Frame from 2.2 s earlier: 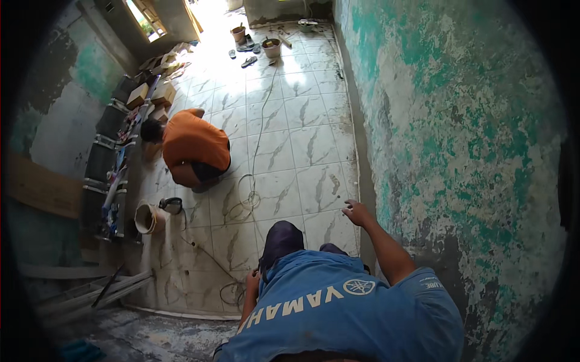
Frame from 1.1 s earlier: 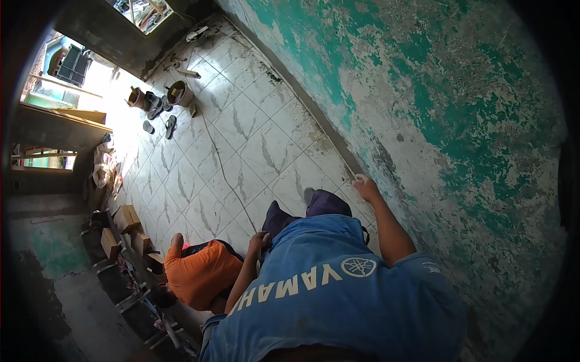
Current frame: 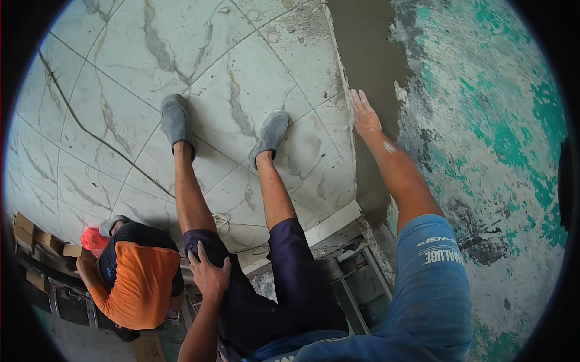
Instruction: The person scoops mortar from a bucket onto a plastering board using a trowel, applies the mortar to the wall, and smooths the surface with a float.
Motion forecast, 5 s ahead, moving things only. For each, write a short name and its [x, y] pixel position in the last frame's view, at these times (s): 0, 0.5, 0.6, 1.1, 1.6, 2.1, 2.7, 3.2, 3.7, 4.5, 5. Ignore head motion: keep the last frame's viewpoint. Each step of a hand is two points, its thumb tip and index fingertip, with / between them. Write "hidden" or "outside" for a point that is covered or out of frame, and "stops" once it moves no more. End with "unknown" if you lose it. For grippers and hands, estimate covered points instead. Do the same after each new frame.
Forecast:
left hand: [226, 262]/[196, 243] [225, 263]/[196, 243] [225, 264]/[196, 244] [224, 264]/[196, 242] [224, 263]/[196, 242] [225, 262]/[196, 243] [225, 260]/[200, 242] [198, 290]/[179, 280] [206, 310]/[188, 290] [117, 271]/[131, 256] unknown
right hand: [357, 118]/[353, 102] [373, 121]/[368, 101] [375, 125]/[369, 103] [377, 135]/[371, 113] unknown

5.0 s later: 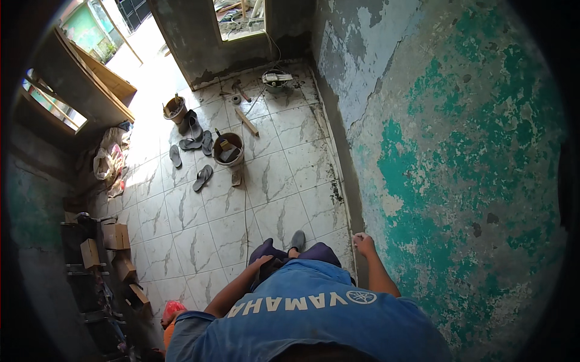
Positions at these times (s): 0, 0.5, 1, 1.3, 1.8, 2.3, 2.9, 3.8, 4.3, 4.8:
left hand: [278, 262]/[277, 261] [277, 184]/[275, 187] [267, 130]/[265, 132] [269, 105]/[267, 109] [280, 90]/[273, 91] [285, 111]/[276, 113] stops
right hand: [353, 238]/[354, 239] [314, 201]/[317, 203] [318, 119]/[325, 122] [322, 98]/[328, 100] [322, 86]/[323, 84] [327, 94]/[326, 92] [330, 94]/[328, 92] unknown

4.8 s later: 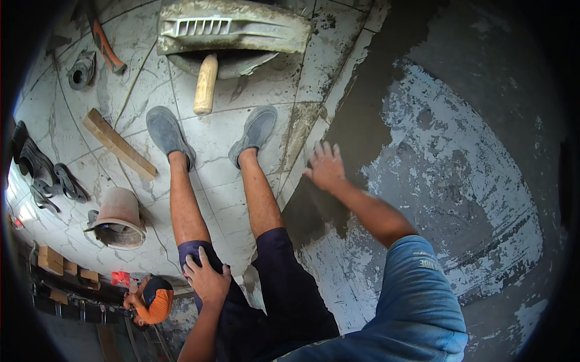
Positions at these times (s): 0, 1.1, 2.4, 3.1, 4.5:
left hand: [223, 270]/[197, 249] [214, 261]/[184, 244] stops
right hand: [306, 170]/[313, 148] [250, 256]/[264, 232] unknown

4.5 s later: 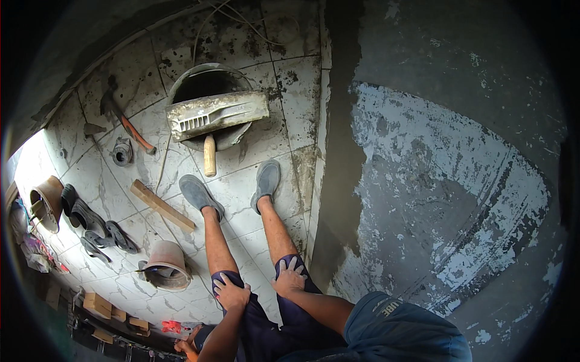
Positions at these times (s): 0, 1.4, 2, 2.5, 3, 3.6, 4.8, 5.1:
left hand: [246, 287]/[219, 275] [247, 287]/[220, 275] [253, 283]/[225, 272] [249, 273]/[228, 265] [269, 300]/[252, 287] [290, 354]/[294, 345] outside outside

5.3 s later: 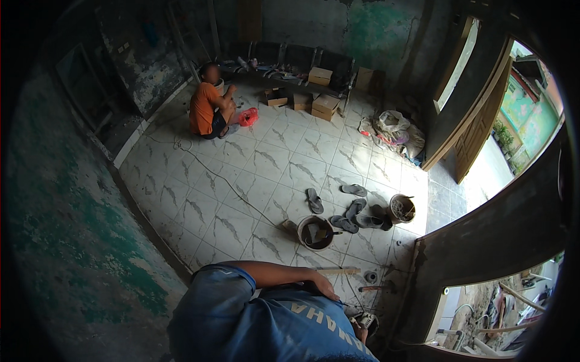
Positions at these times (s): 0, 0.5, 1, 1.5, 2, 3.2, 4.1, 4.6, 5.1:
left hand: [338, 300]/[326, 302] [345, 306]/[330, 308] [333, 302]/[321, 301] [341, 310]/[328, 308] [336, 309]/[323, 305] [331, 306]/[319, 302] [346, 315]/[328, 314] [352, 320]/[333, 318] [349, 316]/[330, 317]
right hand: [354, 322]/[356, 324] [355, 325]/[355, 326] [348, 327]/[351, 330] [339, 337]/[341, 341] [343, 332]/[344, 336] [336, 334]/[337, 338] [360, 322]/[360, 322] [356, 327]/[356, 328] [353, 330]/[354, 332]

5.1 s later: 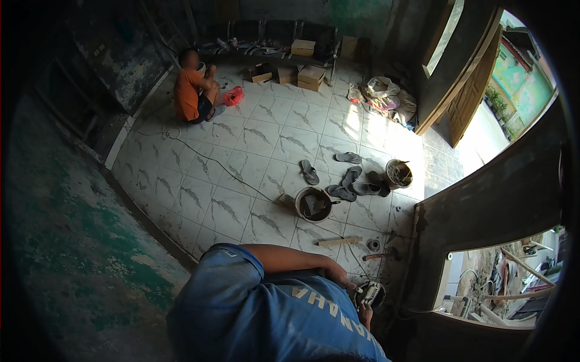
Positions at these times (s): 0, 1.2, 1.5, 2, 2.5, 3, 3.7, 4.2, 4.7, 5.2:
left hand: [355, 288]/[336, 290] [296, 255]/[287, 252] [293, 251]/[284, 249] [298, 255]/[291, 252] [298, 254]/[291, 251] [297, 254]/[290, 252] [297, 254]/[289, 251] [296, 255]/[289, 251] [289, 252]/[282, 249] [293, 243]/[295, 242]
right hand: [360, 301]/[362, 303] [363, 298]/[364, 299] [363, 297]/[362, 298] [362, 299]/[362, 298] [361, 298]/[362, 298] [362, 299]/[364, 299] [361, 298]/[363, 298] [360, 299]/[362, 299] [356, 295]/[359, 297] [328, 298]/[332, 293]

